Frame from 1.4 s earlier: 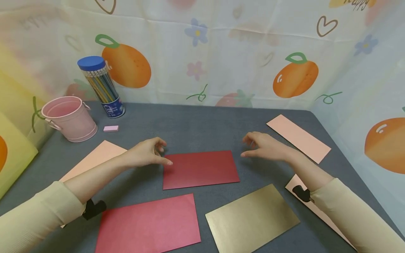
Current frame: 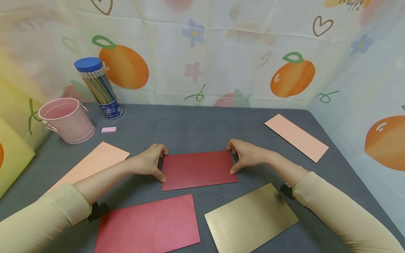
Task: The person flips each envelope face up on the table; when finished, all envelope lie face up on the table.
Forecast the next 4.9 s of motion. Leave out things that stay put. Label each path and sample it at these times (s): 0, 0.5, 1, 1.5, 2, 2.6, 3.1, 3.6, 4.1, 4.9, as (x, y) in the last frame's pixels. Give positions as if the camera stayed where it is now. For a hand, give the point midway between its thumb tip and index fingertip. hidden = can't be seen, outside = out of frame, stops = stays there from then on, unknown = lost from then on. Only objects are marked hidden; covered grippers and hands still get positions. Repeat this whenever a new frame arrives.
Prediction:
dark red envelope: (199, 170) (199, 169) (199, 168) (202, 158) (198, 147) (193, 136) (189, 129) (188, 126) (185, 121) (174, 115)
left hand: (164, 167) (164, 167) (163, 162) (163, 158) (161, 147) (155, 137) (152, 132) (150, 126) (146, 119) (140, 115)
right hand: (225, 160) (225, 159) (226, 153) (229, 148) (228, 140) (224, 133) (222, 129) (218, 124) (215, 119) (201, 119)

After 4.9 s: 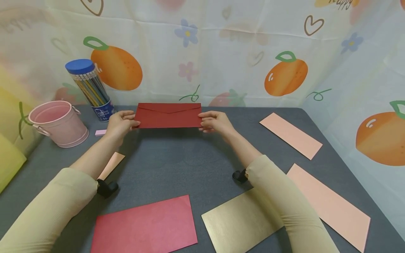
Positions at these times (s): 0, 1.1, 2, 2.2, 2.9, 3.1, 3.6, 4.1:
left hand: (134, 116) (133, 119) (134, 123) (135, 123) (135, 120) (139, 117) (155, 119) (151, 131)
right hand: (196, 119) (190, 118) (190, 121) (190, 122) (190, 119) (190, 117) (185, 122) (179, 129)

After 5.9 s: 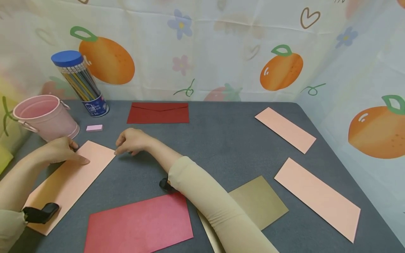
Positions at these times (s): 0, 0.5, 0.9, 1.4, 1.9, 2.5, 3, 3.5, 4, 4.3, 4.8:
pale pink envelope: (70, 181) (70, 181) (71, 179) (75, 175) (80, 159) (118, 129) (144, 112) (150, 108) (155, 108) (156, 109) (158, 112)
right hand: (113, 149) (111, 152) (112, 152) (115, 153) (126, 140) (159, 120) (182, 113) (189, 111) (192, 111) stops

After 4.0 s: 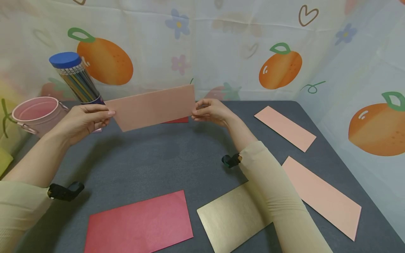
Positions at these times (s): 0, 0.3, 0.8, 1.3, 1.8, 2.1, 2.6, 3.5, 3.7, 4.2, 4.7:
pale pink envelope: (153, 108) (154, 109) (156, 112) (159, 123) (157, 133) (156, 135) (155, 139) stops
left hand: (111, 113) (112, 114) (114, 113) (118, 126) (122, 127) (122, 130) (121, 135) (124, 135) stops
right hand: (190, 110) (192, 110) (191, 109) (191, 114) (188, 117) (186, 120) (183, 125) stops

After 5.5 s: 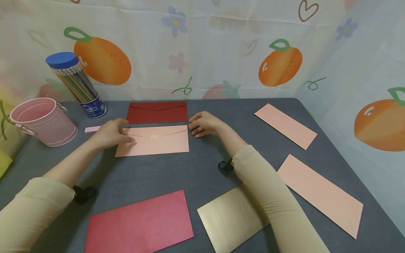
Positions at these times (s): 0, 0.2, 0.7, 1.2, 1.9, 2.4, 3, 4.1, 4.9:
bright red envelope: (141, 223) (141, 223) (141, 223) (141, 223) (141, 224) (141, 224) (142, 222) (171, 177) (187, 144)
left hand: (129, 131) (134, 129) (153, 148) (165, 181) (166, 194) (166, 193) (163, 197) (147, 164) (148, 143)
right hand: (185, 124) (185, 125) (180, 138) (176, 166) (176, 191) (179, 194) (180, 191) (204, 152) (219, 132)

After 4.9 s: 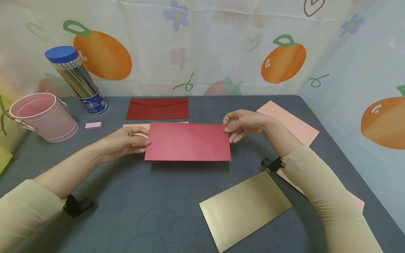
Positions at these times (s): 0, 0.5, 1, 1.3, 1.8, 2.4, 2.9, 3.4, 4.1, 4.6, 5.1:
bright red envelope: (189, 141) (188, 126) (190, 119) (189, 118) (190, 118) (193, 118) (201, 108) (214, 97) (222, 101) (222, 106) (221, 107)
left hand: (148, 139) (147, 127) (148, 122) (147, 122) (148, 122) (156, 119) (165, 109) (180, 102) (191, 106) (191, 111) (190, 113)
right hand: (221, 129) (222, 119) (225, 114) (225, 114) (226, 115) (226, 116) (231, 112) (243, 103) (248, 105) (247, 109) (246, 110)

